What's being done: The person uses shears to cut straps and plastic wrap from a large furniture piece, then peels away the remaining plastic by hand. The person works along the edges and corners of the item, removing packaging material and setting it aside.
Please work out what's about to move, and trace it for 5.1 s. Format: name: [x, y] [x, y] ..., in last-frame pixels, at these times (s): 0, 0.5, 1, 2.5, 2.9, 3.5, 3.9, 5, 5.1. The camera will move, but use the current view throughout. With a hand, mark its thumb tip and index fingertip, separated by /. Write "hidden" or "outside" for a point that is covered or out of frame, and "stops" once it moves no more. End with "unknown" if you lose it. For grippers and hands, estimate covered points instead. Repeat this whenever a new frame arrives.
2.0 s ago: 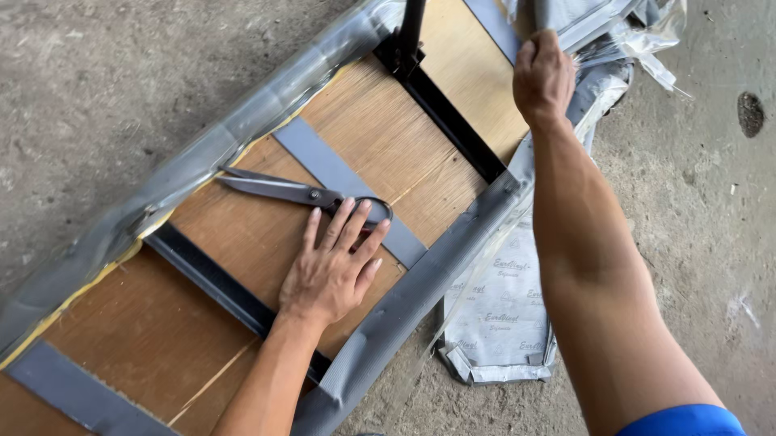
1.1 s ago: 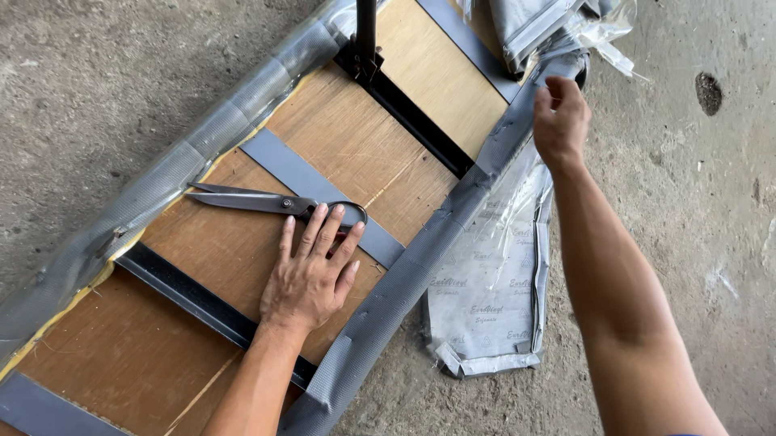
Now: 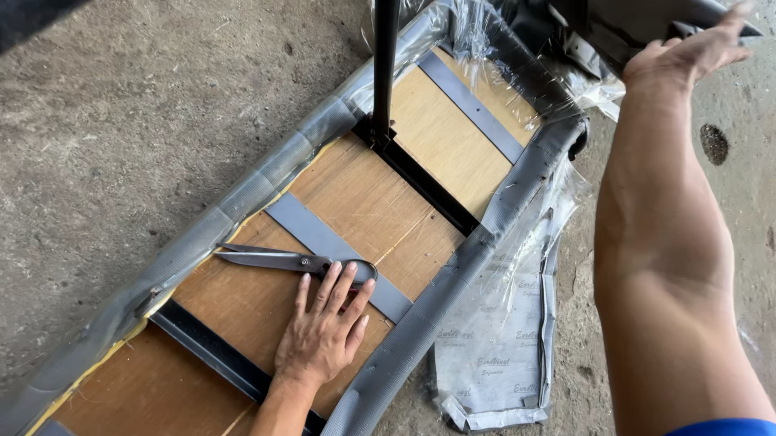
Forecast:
grey vinyl cover with printed white backing: [643, 24] outside outside outside outside outside outside outside outside
clear plastic wrap sheet: [497, 48] [487, 60] [481, 54] outside outside outside outside outside [488, 15]
left hand: [367, 321]/[374, 281] [367, 323]/[373, 282] [366, 323]/[372, 283] [342, 342]/[348, 311] [355, 330]/[349, 298] [478, 114]/[463, 101] [469, 89]/[447, 74] [511, 85]/[498, 106] [514, 93]/[500, 117]
right hand: [733, 11]/[744, 31] [460, 71]/[491, 79] [481, 90]/[486, 92] [488, 192]/[508, 146] [518, 158]/[503, 124] [451, 72]/[438, 58] outside/[444, 21] [533, 51]/[522, 32] [535, 55]/[524, 40]

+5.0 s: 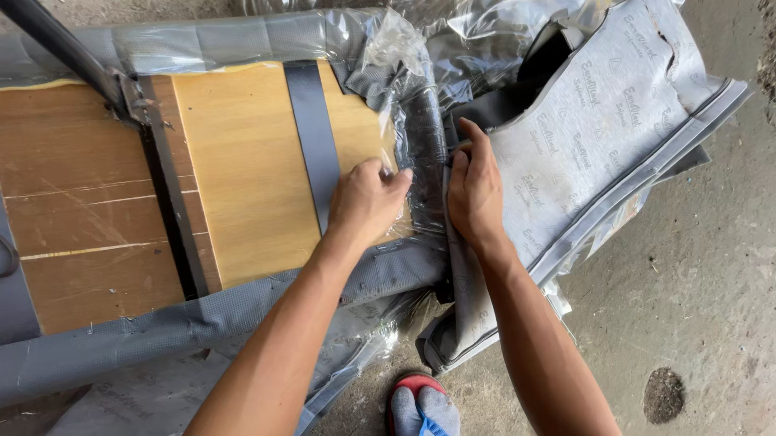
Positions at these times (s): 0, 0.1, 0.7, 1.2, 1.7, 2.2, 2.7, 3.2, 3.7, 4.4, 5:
grey vinyl cover with printed white backing: [582, 151] [577, 156] [579, 168] [586, 167] [584, 171] [616, 164] [610, 152] [600, 139] stops
clear plastic wrap sheet: [443, 61] [436, 79] [436, 88] [440, 85] [449, 78] [455, 44] [469, 50] [464, 21] [457, 3] [437, 11] outside
left hand: [409, 171]/[391, 185] [410, 183]/[387, 198] [407, 186]/[387, 206] [403, 225]/[376, 228] [427, 206]/[409, 229] [529, 198]/[506, 218] [522, 253]/[526, 239] [311, 210]/[300, 195] [291, 118]/[283, 95] [312, 119]/[299, 93] [316, 121]/[304, 96]
right hand: [460, 152]/[463, 123] [462, 158]/[464, 134] [435, 158]/[444, 129] [434, 159]/[445, 130] [445, 149]/[445, 131] [571, 171]/[525, 153] [512, 140]/[513, 142] [479, 143]/[512, 77] [375, 52]/[371, 67] [386, 35]/[393, 58] [340, 9]/[347, 22]

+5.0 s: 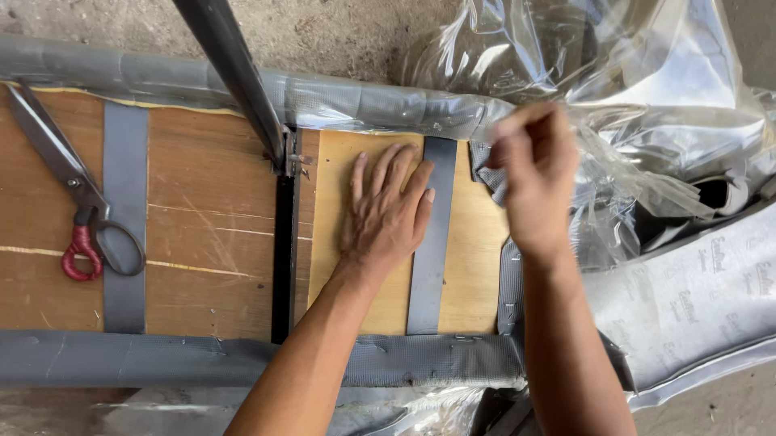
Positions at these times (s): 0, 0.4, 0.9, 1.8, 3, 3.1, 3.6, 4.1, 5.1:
clear plastic wrap sheet: [594, 103] [594, 102] [607, 126] [612, 116] [593, 105] [593, 104] [610, 98] [596, 91] [597, 67]
left hand: [431, 191]/[426, 162] [430, 194]/[425, 162] [432, 197]/[430, 145] [432, 198]/[429, 150] stops
right hand: [512, 121]/[512, 132] [457, 140]/[450, 113] [486, 176]/[488, 179] [486, 152]/[500, 151] [426, 131]/[448, 115] [424, 129]/[449, 124] [430, 107]/[455, 118] [398, 125]/[401, 107] [373, 90]/[356, 62]

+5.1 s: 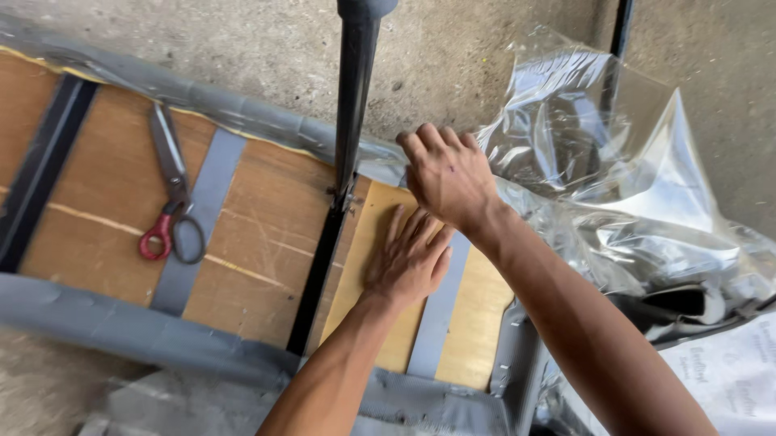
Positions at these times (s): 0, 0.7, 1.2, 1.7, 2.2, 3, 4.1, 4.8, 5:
large shears with red and black handles: [176, 187] [176, 187] [176, 187] [176, 187] [176, 187] [115, 210] [88, 197] stops
clear plastic wrap sheet: [600, 182] [586, 182] [566, 198] [510, 172] [533, 173] [552, 168] [479, 164] [545, 177] [545, 176]
left hand: [449, 252]/[453, 220] [394, 327]/[417, 303] [353, 161]/[354, 142] [370, 156]/[366, 152] [357, 158]/[362, 148] [217, 198]/[204, 194] [351, 148]/[353, 113] [343, 133]/[344, 126] [348, 133]/[339, 134]
right hand: [419, 163]/[410, 139] [410, 144]/[419, 136] [436, 176]/[440, 162] [331, 145]/[321, 95] [360, 160]/[366, 140] [360, 159]/[377, 153] [371, 149]/[387, 155] [363, 148]/[376, 165] [375, 150]/[387, 173]

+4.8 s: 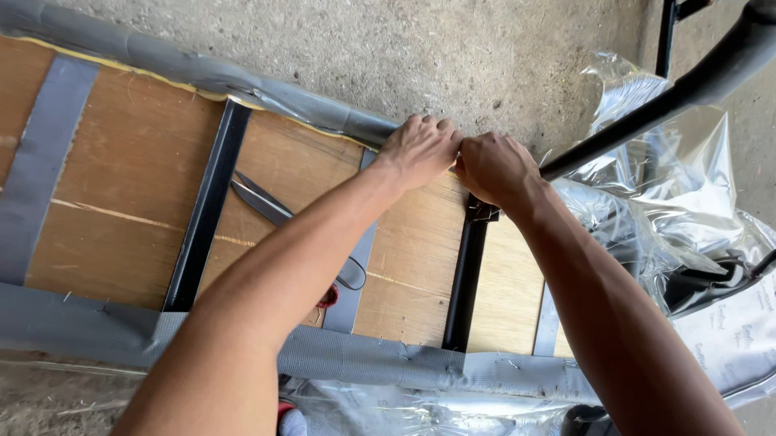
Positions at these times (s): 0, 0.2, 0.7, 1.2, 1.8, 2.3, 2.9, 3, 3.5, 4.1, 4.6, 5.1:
left hand: [440, 146]/[437, 139] [442, 146]/[430, 146] [458, 152]/[446, 161] [467, 149]/[449, 159] [475, 139]/[456, 154] [477, 139]/[462, 152] [400, 134]/[399, 114] [398, 133]/[399, 115] [393, 137]/[394, 118] [391, 130]/[396, 116] stops
right hand: [465, 161]/[475, 176] [473, 162]/[484, 182] [444, 185]/[456, 166] [437, 172]/[441, 159] [437, 165]/[432, 168] [440, 156]/[426, 168] [446, 156]/[439, 169] [446, 154]/[446, 166] [436, 172]/[432, 170] [421, 162]/[428, 163] [418, 159]/[418, 161] [415, 194]/[427, 175]

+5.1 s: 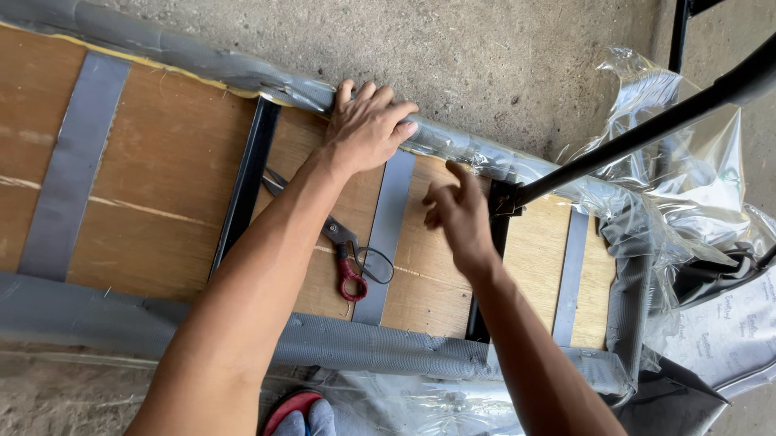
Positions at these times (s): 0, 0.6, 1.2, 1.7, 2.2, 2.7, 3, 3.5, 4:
large shears with red and black handles: [335, 229] [334, 237] [425, 262] [457, 253] [454, 255] [435, 268] stops
clear plastic wrap sheet: [673, 182] [682, 186] [668, 187] [649, 178] [659, 178] [649, 182] [649, 180] [636, 172] [636, 173]
left hand: [413, 126]/[413, 111] [443, 126]/[445, 134] [452, 128]/[452, 133] [365, 112]/[356, 98] [315, 119]/[293, 95] [312, 120]/[291, 92] [296, 115]/[280, 97] [312, 119]/[316, 107] [319, 99]/[328, 111]
right hand: [437, 188]/[446, 169] [325, 258]/[329, 217] [421, 255]/[423, 238] [449, 247]/[462, 233] [433, 209]/[447, 199] [416, 222]/[416, 212] [404, 169]/[403, 149] [381, 141]/[385, 97] [387, 143]/[383, 98]

